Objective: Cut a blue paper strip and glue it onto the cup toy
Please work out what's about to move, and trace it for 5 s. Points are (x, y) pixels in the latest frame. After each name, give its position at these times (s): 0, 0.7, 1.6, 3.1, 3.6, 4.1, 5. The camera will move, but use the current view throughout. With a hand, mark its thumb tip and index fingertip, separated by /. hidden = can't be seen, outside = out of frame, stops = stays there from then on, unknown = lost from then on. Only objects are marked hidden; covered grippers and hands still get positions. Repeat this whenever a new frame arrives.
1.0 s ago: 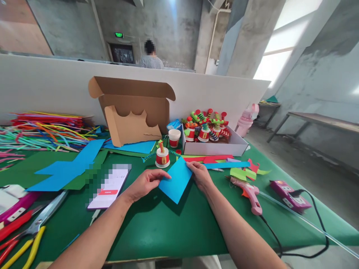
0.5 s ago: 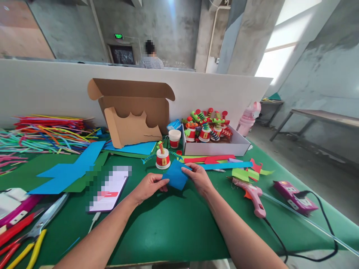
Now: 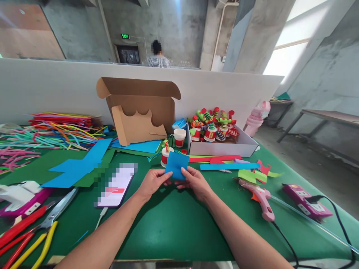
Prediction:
blue paper rectangle: (177, 165) (174, 171) (170, 177) (169, 181) (172, 169) (174, 174) (174, 175)
left hand: (174, 172)/(172, 180) (171, 170)/(165, 173) (168, 165)/(165, 172) (159, 163)/(161, 163) (167, 170)/(163, 168) (169, 175)/(167, 173) (167, 174)/(168, 168)
right hand: (180, 168)/(176, 169) (179, 174)/(174, 174) (180, 180)/(168, 170) (180, 179)/(182, 183) (184, 175)/(180, 176) (186, 169)/(187, 166) (179, 172)/(177, 169)

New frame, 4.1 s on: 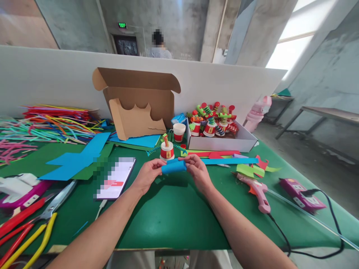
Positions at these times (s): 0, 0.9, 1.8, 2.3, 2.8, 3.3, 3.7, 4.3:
blue paper rectangle: (173, 167) (173, 169) (165, 131) (163, 131) (168, 134) (181, 141) (192, 159) (198, 167)
left hand: (168, 169)/(167, 167) (167, 168)/(167, 162) (158, 131)/(159, 131) (154, 131)/(156, 130) (156, 134)/(162, 133) (173, 142)/(172, 140) (186, 162)/(184, 162) (193, 172)/(191, 169)
right hand: (185, 163)/(187, 160) (178, 166)/(177, 163) (185, 159)/(182, 163) (185, 159)/(182, 163) (186, 158)/(183, 162) (201, 152)/(191, 152) (192, 159)/(191, 151) (194, 156)/(194, 161)

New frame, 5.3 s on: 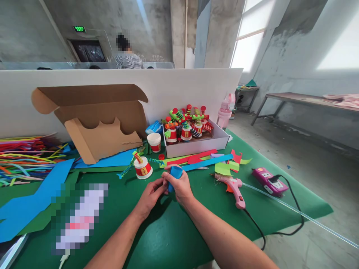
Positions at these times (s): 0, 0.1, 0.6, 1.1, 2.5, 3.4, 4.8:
blue paper rectangle: (174, 176) (174, 177) (175, 176) (176, 176) (127, 148) (133, 145) (135, 147)
left hand: (171, 183)/(168, 190) (170, 183)/(168, 188) (172, 187)/(169, 185) (173, 185)/(172, 180) (118, 151)/(120, 151) (123, 150)/(127, 149) (125, 149)/(130, 149)
right hand: (162, 172)/(166, 169) (162, 172)/(165, 168) (161, 171)/(167, 172) (168, 166)/(171, 168) (168, 165)/(165, 168) (166, 166)/(166, 169) (166, 166)/(166, 169)

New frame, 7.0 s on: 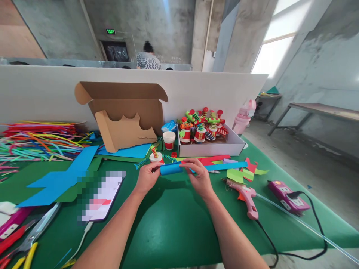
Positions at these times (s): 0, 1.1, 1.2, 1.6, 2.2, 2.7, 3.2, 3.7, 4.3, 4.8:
blue paper rectangle: (171, 169) (175, 173) (172, 177) (169, 184) (170, 182) (171, 182) (173, 180) (175, 175) (179, 173) (191, 173)
left hand: (161, 168)/(166, 167) (164, 168)/(169, 165) (164, 167)/(168, 166) (169, 176)/(170, 179) (169, 175)/(170, 178) (169, 174)/(171, 178) (170, 175)/(172, 177) (176, 180)/(179, 171) (180, 173)/(181, 174) (179, 180)/(178, 183)
right hand: (186, 168)/(178, 166) (186, 170)/(181, 169) (184, 172)/(179, 172) (179, 177)/(173, 178) (181, 178)/(175, 178) (182, 178)/(177, 178) (183, 176)/(179, 176) (184, 174)/(181, 171) (175, 169)/(176, 162) (189, 158)/(190, 168)

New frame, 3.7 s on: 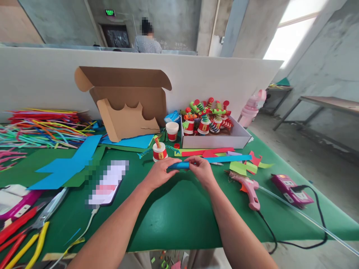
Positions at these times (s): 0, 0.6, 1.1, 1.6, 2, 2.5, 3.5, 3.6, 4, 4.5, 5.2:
blue paper rectangle: (178, 166) (183, 164) (194, 165) (193, 165) (193, 166) (191, 164) (176, 168) (177, 168) (179, 164) (179, 163) (176, 164)
left hand: (179, 170)/(183, 162) (184, 164)/(184, 164) (182, 171)/(181, 174) (185, 176)/(186, 180) (183, 177)/(188, 178) (192, 170)/(186, 174) (168, 167)/(170, 169) (168, 167)/(171, 168) (171, 163)/(174, 159) (171, 159)/(174, 160) (172, 162)/(171, 162)
right hand: (188, 165)/(184, 162) (179, 160)/(179, 153) (193, 150)/(194, 159) (190, 152)/(191, 161) (189, 153)/(191, 162) (189, 153)/(185, 158) (184, 166)/(178, 162) (184, 167)/(177, 164) (184, 166)/(176, 161) (187, 166)/(178, 157) (184, 165)/(178, 161)

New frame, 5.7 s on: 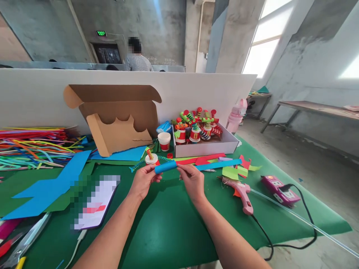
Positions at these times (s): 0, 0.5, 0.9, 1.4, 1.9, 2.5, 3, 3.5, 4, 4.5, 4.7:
blue paper rectangle: (165, 167) (166, 168) (165, 170) (166, 171) (168, 173) (170, 172) (171, 171) (170, 172) (170, 174) (147, 151) (145, 144)
left hand: (163, 168)/(161, 168) (165, 170)/(162, 169) (163, 170)/(161, 168) (164, 170)/(162, 169) (165, 172)/(163, 171) (162, 167)/(163, 168) (164, 170)/(164, 168) (164, 169)/(164, 169) (166, 173)/(165, 172) (140, 153)/(141, 151) (136, 144)/(138, 144)
right hand: (178, 167)/(175, 167) (177, 167)/(174, 168) (183, 164)/(184, 166) (179, 169)/(179, 169) (179, 171)/(178, 171) (181, 170)/(178, 170) (182, 169)/(179, 169) (180, 170)/(178, 167) (175, 172)/(171, 173) (178, 164)/(173, 170) (179, 163)/(175, 171)

